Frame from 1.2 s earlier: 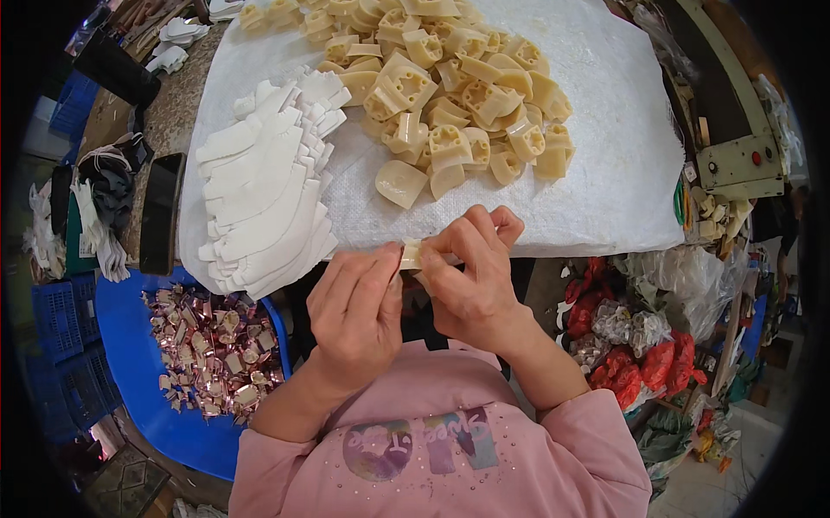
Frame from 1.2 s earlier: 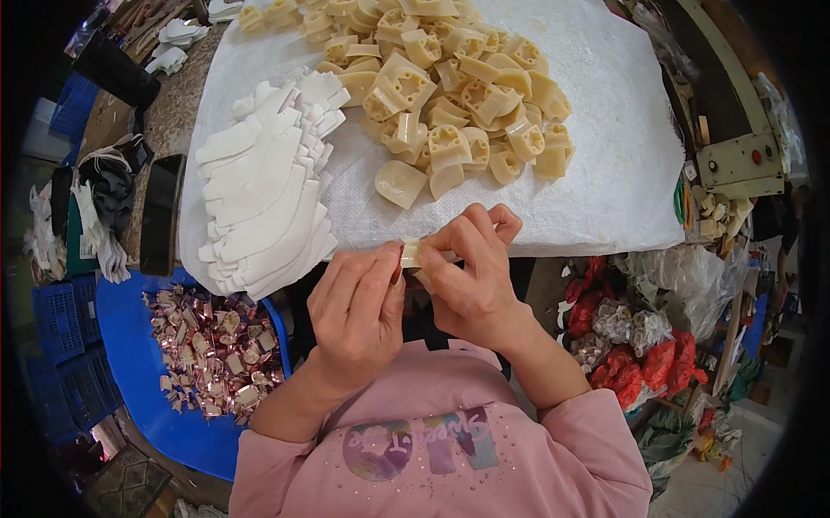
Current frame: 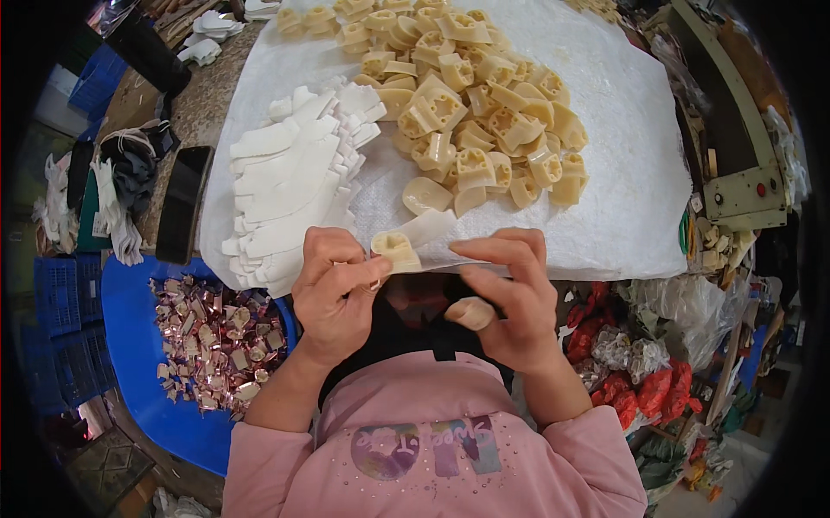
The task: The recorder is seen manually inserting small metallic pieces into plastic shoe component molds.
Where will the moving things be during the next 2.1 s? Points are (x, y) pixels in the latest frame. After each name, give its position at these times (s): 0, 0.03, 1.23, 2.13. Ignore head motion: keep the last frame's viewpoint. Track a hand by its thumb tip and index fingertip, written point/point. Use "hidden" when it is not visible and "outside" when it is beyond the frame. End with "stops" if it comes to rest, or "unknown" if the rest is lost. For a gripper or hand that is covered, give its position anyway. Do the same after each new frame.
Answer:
beige plastic shoe heel: (396, 253) (397, 256) (452, 310) (452, 277)
white-backed metallic wrapping strip: (427, 228) (429, 227) (457, 289) (456, 252)
left hand: (390, 271)/(392, 273) (391, 273)/(391, 275) (437, 308)/(428, 314) (443, 271)/(437, 261)
right hand: (439, 302)/(448, 279) (445, 300)/(456, 277) (457, 309)/(444, 262) (451, 267)/(459, 253)

